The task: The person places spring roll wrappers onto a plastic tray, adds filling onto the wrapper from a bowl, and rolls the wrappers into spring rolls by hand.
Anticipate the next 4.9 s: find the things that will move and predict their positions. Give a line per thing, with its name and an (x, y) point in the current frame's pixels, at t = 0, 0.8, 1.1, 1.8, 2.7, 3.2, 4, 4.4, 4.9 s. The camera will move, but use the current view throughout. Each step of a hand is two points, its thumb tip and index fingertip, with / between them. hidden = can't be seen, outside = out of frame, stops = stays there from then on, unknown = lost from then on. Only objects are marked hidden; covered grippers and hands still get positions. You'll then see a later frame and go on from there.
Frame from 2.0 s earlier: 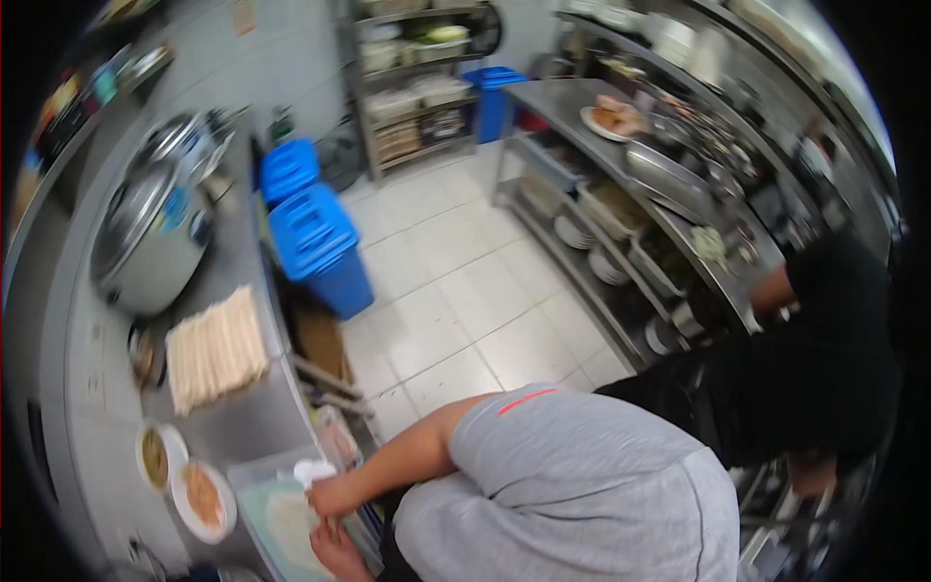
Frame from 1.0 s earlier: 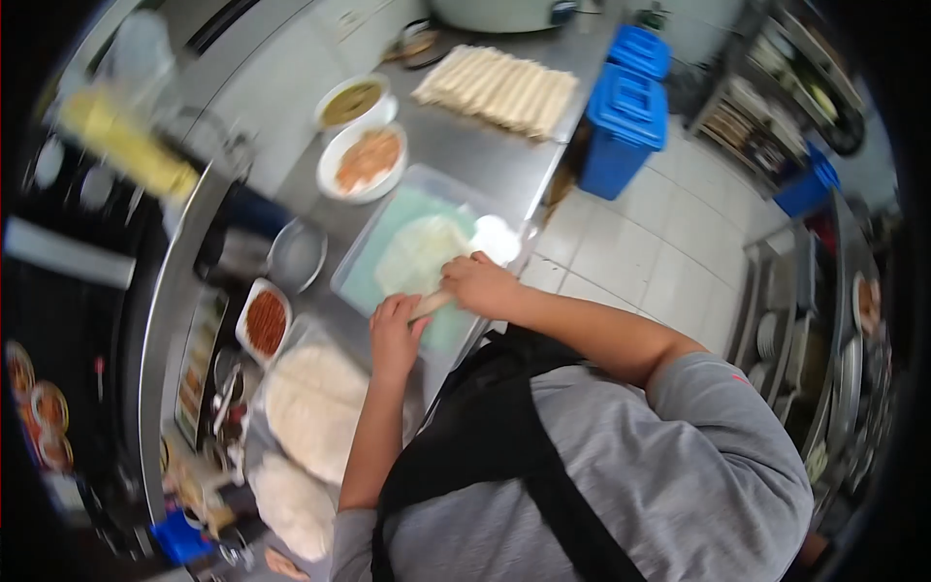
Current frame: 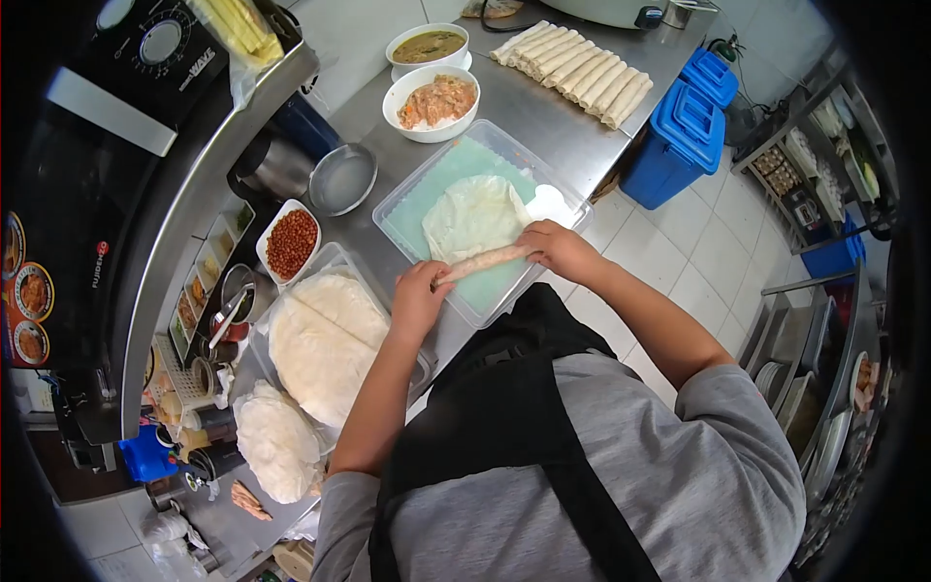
spring roll: (484, 260) (492, 265) (494, 268) (495, 254) (497, 243) (498, 248) (486, 252) (487, 248) (488, 239)
left hand: (450, 291)/(444, 272) (472, 291)/(469, 271) (460, 294)/(455, 278) (467, 279)/(465, 260) (457, 258)/(464, 247) (510, 261)/(510, 236) (457, 285)/(453, 259) (446, 266)/(448, 257) (480, 283)/(471, 243)
right hand: (530, 264)/(520, 248) (523, 269)/(512, 254) (536, 267)/(528, 252) (531, 240)/(530, 233) (539, 234)/(531, 217) (527, 221)/(521, 215) (536, 257)/(520, 242) (532, 243)/(519, 234) (526, 250)/(511, 230)

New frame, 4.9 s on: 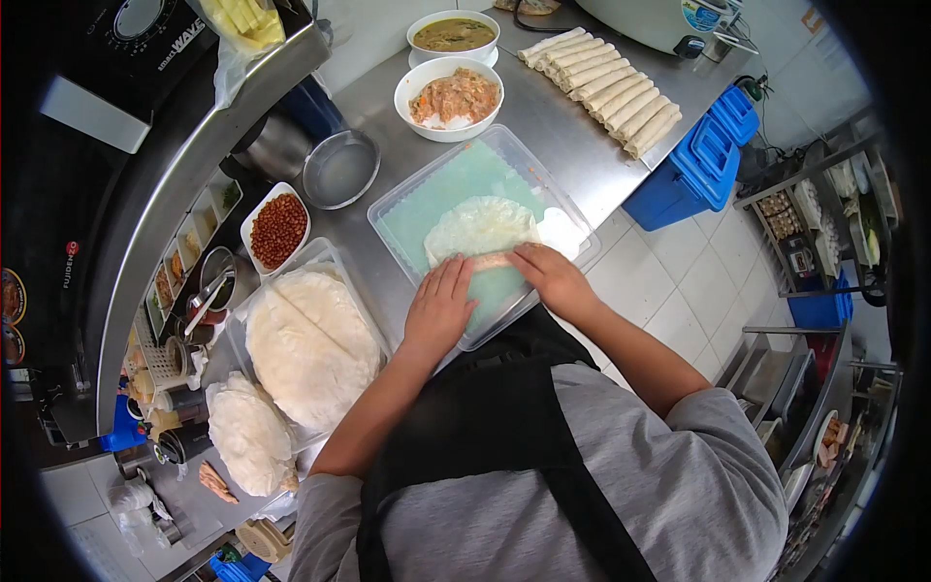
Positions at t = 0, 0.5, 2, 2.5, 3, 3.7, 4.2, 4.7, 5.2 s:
spring roll: (489, 260) (489, 246) (491, 239) (484, 230) (487, 242) (481, 217) (477, 197) (510, 193) (637, 182)
left hand: (473, 304)/(470, 263) (469, 270)/(468, 232) (483, 272)/(483, 230) (460, 250)/(468, 222) (473, 278)/(473, 238) (476, 243)/(473, 204) (472, 213)/(469, 180) (450, 184)/(410, 125) (704, 217)/(700, 176)
right hand: (526, 278)/(515, 255) (515, 255)/(503, 223) (511, 265)/(510, 224) (513, 248)/(503, 218) (518, 253)/(503, 224) (488, 241)/(487, 202) (480, 215)/(482, 183) (513, 258)/(528, 256) (619, 276)/(610, 265)

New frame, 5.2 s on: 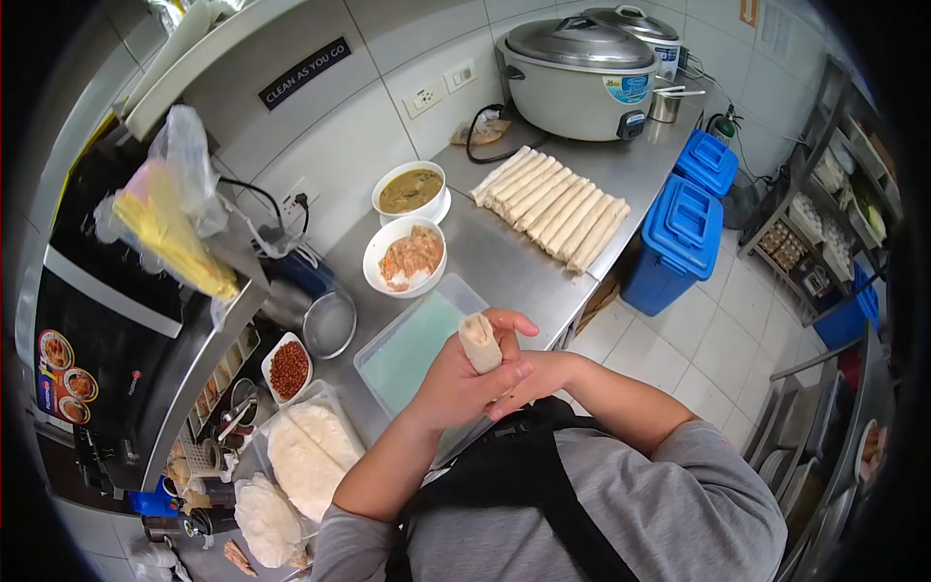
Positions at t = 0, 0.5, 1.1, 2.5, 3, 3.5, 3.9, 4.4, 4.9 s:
spring roll: (482, 346) (540, 275) (501, 158) (492, 176) (491, 174) (492, 173) (491, 175) (493, 179) (501, 169)
left hand: (527, 370)/(528, 331) (576, 259)/(555, 226) (355, 444)/(328, 443) (368, 554)/(348, 560) (367, 550)/(349, 556) (367, 547)/(350, 554) (376, 555)/(361, 562) (349, 504)/(334, 501) (319, 444)/(300, 457)
right hand: (488, 417)/(486, 408) (545, 345)/(530, 334) (512, 178)/(500, 169) (506, 170)/(501, 165) (503, 166)/(500, 163) (505, 168)/(494, 160) (505, 169)/(493, 163) (506, 164)/(500, 168) (514, 250)/(499, 242)

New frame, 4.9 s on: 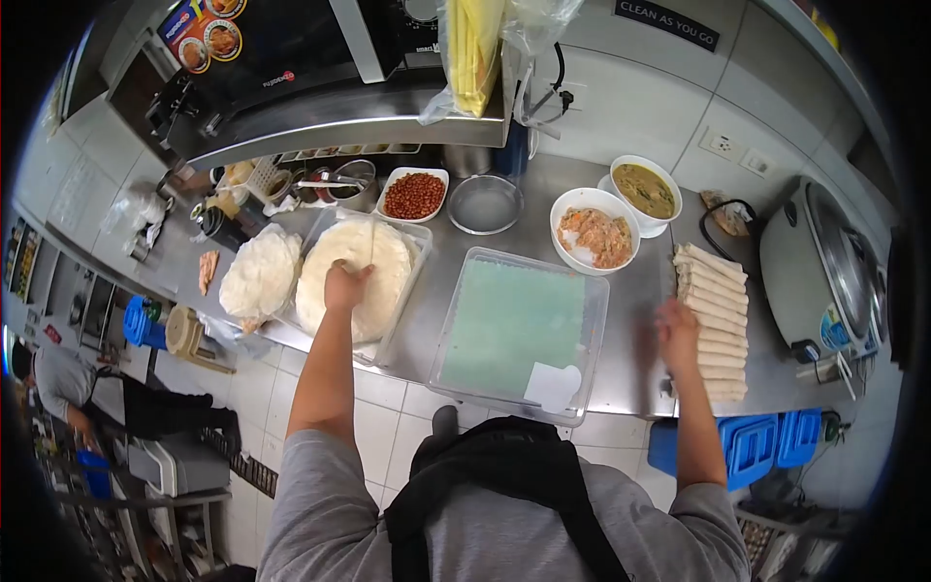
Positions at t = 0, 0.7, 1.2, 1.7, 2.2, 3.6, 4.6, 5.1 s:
round spring roll wrapper: (381, 279) (385, 240) (526, 359) (513, 334) (507, 335) (518, 335) stops
portion of orange meat filling: hidden hidden hidden hidden hidden (590, 229) (493, 338) (503, 355)
left hand: (373, 273)/(346, 263) (359, 230)/(372, 214) (460, 335)/(466, 315) (467, 336)/(470, 304) (462, 331)/(472, 302) (462, 332)/(467, 303) (478, 334)/(482, 315) (497, 366)/(505, 344)
right hand: (662, 325)/(661, 308) (549, 406)/(554, 389) (577, 396)/(596, 379) (501, 293)/(515, 265) (515, 191)/(489, 204) (572, 234)/(594, 225) (498, 349)/(493, 332) (502, 364)/(507, 338)

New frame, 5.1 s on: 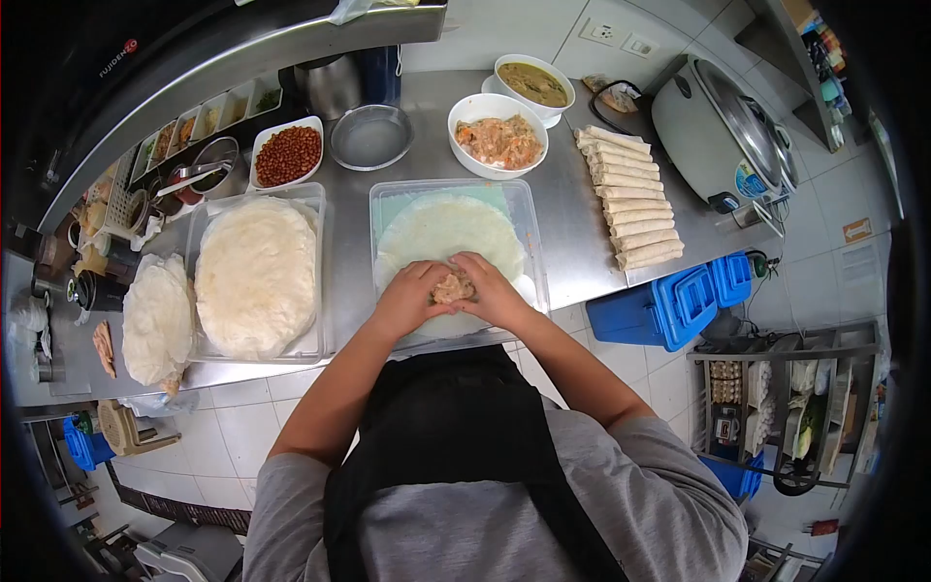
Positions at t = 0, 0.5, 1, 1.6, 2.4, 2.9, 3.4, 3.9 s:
portion of orange meat filling: (452, 287) (438, 289) (435, 287) (431, 288) (442, 288) (454, 291) (466, 291) (490, 294)
left hand: (451, 301)/(451, 274) (437, 302)/(435, 284) (431, 306)/(431, 274) (418, 298)/(422, 276) (435, 301)/(435, 281) (454, 297)/(453, 279) (459, 305)/(463, 283) (483, 306)/(487, 282)
right hand: (454, 296)/(450, 267) (444, 300)/(439, 279) (439, 303)/(436, 275) (435, 301)/(431, 280) (454, 304)/(448, 278) (460, 302)/(459, 285) (474, 305)/(473, 281) (496, 305)/(498, 284)

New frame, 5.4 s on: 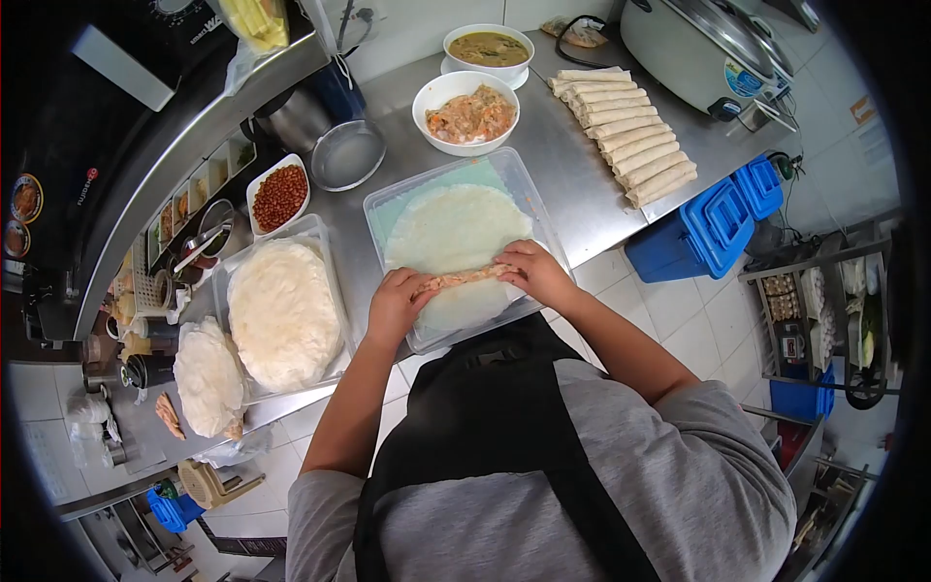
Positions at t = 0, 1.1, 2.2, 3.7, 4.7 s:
left hand: (435, 295)/(429, 278) (411, 283)/(406, 279) (393, 287)/(384, 289) (421, 299)/(420, 276) (392, 283)/(382, 283)
right hand: (501, 281)/(497, 262) (526, 258)/(534, 253) (509, 265)/(506, 243) (513, 281)/(509, 262) (500, 232)/(508, 197)

